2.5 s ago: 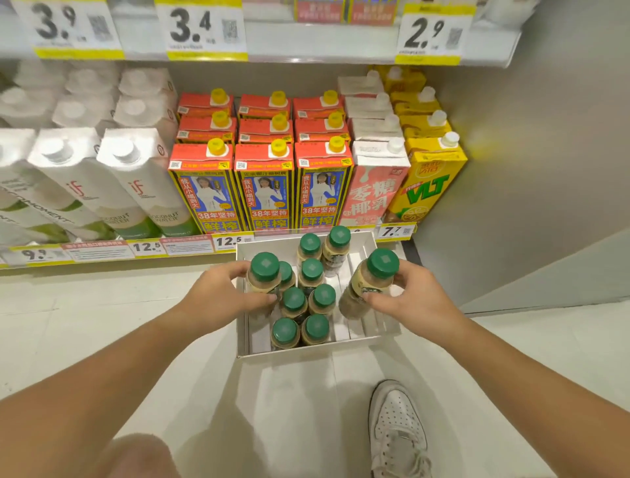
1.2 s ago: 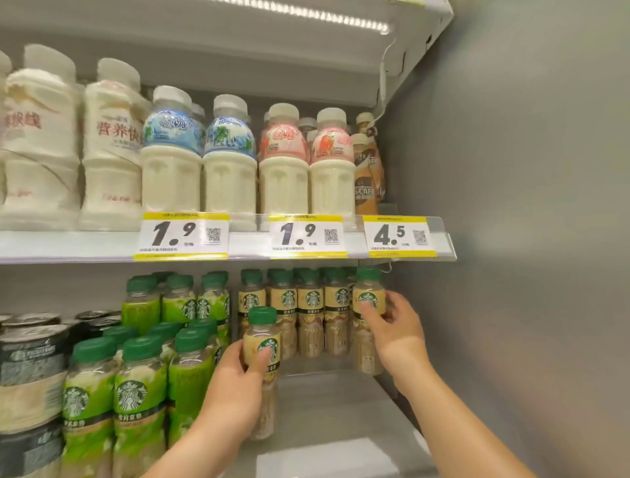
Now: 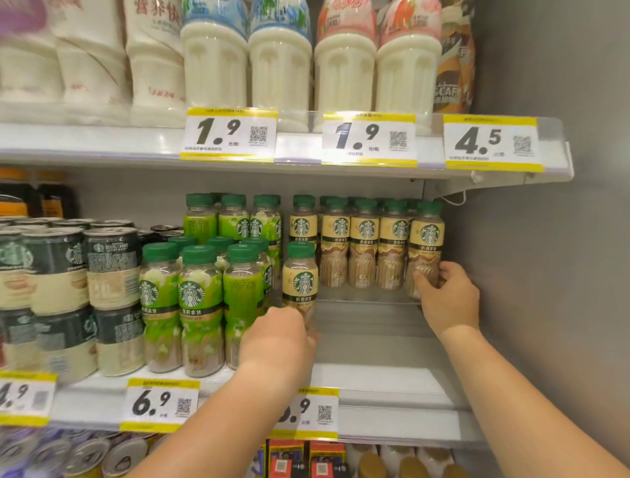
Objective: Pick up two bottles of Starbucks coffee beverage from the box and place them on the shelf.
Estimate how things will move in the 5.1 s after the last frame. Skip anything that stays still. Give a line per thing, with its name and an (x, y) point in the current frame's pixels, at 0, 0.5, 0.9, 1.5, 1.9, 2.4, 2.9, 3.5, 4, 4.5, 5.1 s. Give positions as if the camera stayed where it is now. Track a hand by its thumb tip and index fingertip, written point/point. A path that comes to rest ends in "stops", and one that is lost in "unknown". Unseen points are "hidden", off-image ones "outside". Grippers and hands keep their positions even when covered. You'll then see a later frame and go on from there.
beige Starbucks coffee bottle with green cap: (299, 301) (294, 295) (295, 293) (296, 290) stops
beige Starbucks coffee bottle with green cap: outside outside outside outside outside outside outside outside outside outside (295, 359)
beige Starbucks coffee bottle with green cap: outside outside outside outside outside outside outside outside outside outside (415, 358)
left hand: (309, 329)/(293, 336) (295, 332)/(283, 325) (297, 330)/(290, 327) (310, 326)/(295, 338) (303, 411)/(292, 332) outside outside outside outside outside (290, 321)/(295, 303)
right hand: (417, 272)/(436, 264) (418, 271)/(426, 264) (421, 270)/(422, 267) (415, 273)/(436, 264) (376, 336)/(412, 289) outside outside outside outside outside (429, 324)/(440, 284)

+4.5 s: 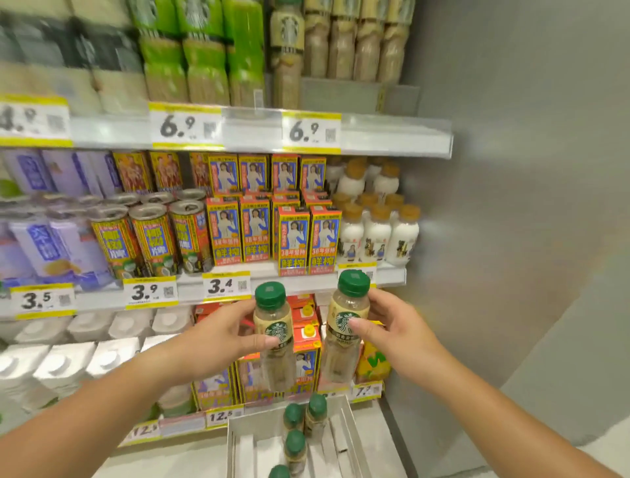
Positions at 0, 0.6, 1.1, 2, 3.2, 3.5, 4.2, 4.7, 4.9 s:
beige Starbucks coffee bottle with green cap: (276, 337) outside (339, 33) (339, 28) (326, 36) (322, 29) stops
beige Starbucks coffee bottle with green cap: (345, 327) (423, 14) (385, 50) (374, 57) (348, 63) (350, 48) stops
left hand: (276, 341)/(283, 318) outside (335, 24)/(330, 13) (345, 84)/(315, 93) (329, 80)/(301, 81) (330, 87)/(304, 79) (335, 177)/(301, 127) (282, 422)/(259, 381) (265, 466)/(250, 430)
right hand: (351, 323)/(344, 296) outside (389, 29)/(396, 13) (363, 90)/(375, 78) (340, 90)/(350, 84) (355, 76)/(375, 69) (364, 168)/(380, 121) (347, 404)/(354, 356) (337, 445)/(344, 402)

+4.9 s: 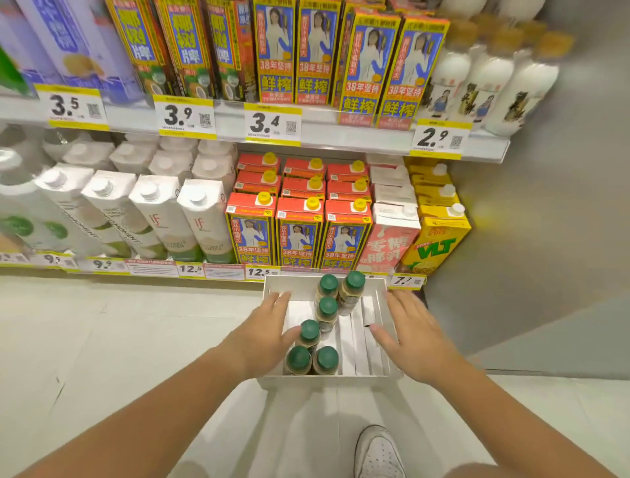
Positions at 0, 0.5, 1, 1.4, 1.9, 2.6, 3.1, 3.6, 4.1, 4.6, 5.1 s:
beige Starbucks coffee bottle with green cap: (308, 336) (308, 336) (314, 333) (311, 317) (326, 196) outside outside outside outside outside outside
beige Starbucks coffee bottle with green cap: (350, 290) (350, 290) (350, 289) (357, 286) (411, 195) hidden outside outside outside outside outside
left hand: (298, 322)/(285, 291) (291, 345)/(303, 319) (319, 349)/(321, 329) (314, 333)/(316, 316) (328, 182)/(336, 172) unknown
right hand: (373, 321)/(386, 286) (347, 308)/(357, 284) (339, 306)/(350, 284) (349, 297)/(358, 282) (395, 208)/(411, 183) unknown

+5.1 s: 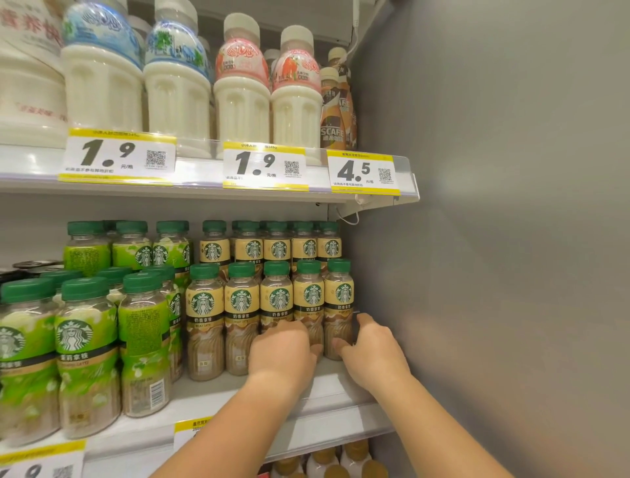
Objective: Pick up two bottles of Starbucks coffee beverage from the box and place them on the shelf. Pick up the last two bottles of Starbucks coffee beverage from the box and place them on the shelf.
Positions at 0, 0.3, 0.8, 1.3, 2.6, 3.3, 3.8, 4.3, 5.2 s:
beige Starbucks coffee bottle with green cap: outside outside outside outside outside outside outside (204, 340) (193, 345)
beige Starbucks coffee bottle with green cap: outside outside outside outside outside outside outside (283, 320) (253, 339)
left hand: (319, 341)/(299, 342) (317, 356)/(293, 333) outside/(247, 439) outside outside outside outside (231, 323)/(213, 340) (228, 342)/(170, 378)
right hand: (339, 337)/(357, 317) (329, 341)/(357, 301) outside/(345, 393) outside outside outside outside (271, 290)/(284, 295) (249, 380)/(268, 357)

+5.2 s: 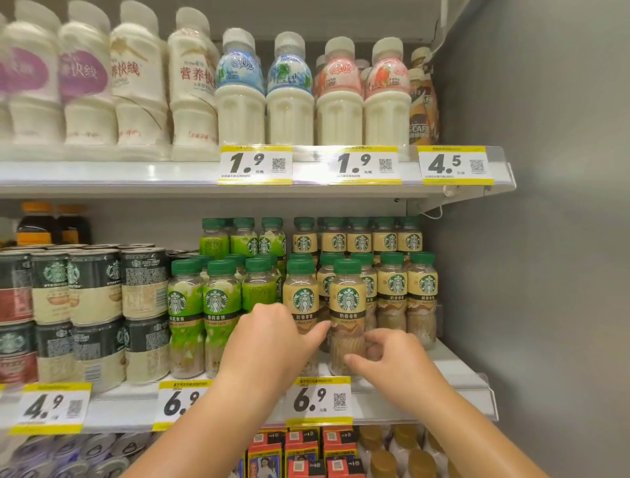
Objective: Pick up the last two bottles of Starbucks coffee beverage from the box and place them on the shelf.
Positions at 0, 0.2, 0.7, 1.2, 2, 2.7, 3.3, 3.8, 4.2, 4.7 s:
beige Starbucks coffee bottle with green cap: (346, 317) (335, 316) (328, 313) stops
beige Starbucks coffee bottle with green cap: outside outside outside outside outside outside outside outside outside (360, 317)
beige Starbucks coffee bottle with green cap: outside outside outside outside outside outside outside outside outside (442, 304)
left hand: (329, 316)/(286, 339) (315, 344)/(278, 368) (306, 337)/(276, 362) (298, 377)/(268, 339) outside outside outside outside outside (362, 284)/(363, 283)
right hand: (345, 351)/(358, 336) (331, 352)/(341, 351) (321, 344)/(336, 342) (341, 373)/(361, 321) outside outside outside outside outside (454, 285)/(436, 270)

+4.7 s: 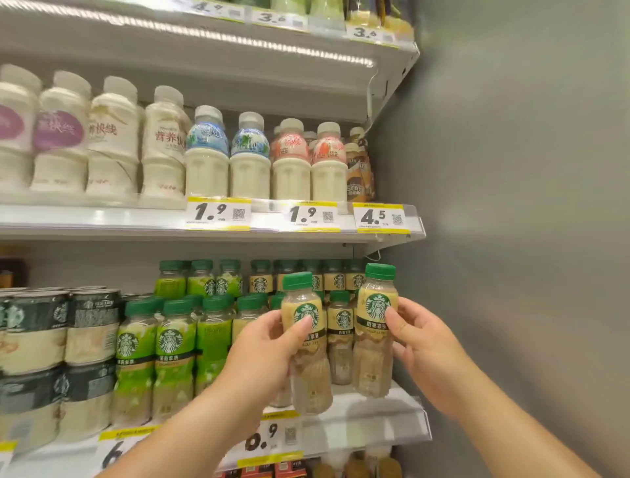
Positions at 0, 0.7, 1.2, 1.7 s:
beige Starbucks coffee bottle with green cap: (307, 343) (318, 353) stops
beige Starbucks coffee bottle with green cap: (375, 330) (355, 351) (359, 352) (346, 346)
left hand: (308, 314)/(310, 313) (322, 327)/(303, 320) (334, 366)/(300, 358) (329, 375)/(301, 383)
right hand: (383, 313)/(370, 302) (358, 331)/(352, 320) (356, 359)/(369, 337) (343, 369)/(353, 360)

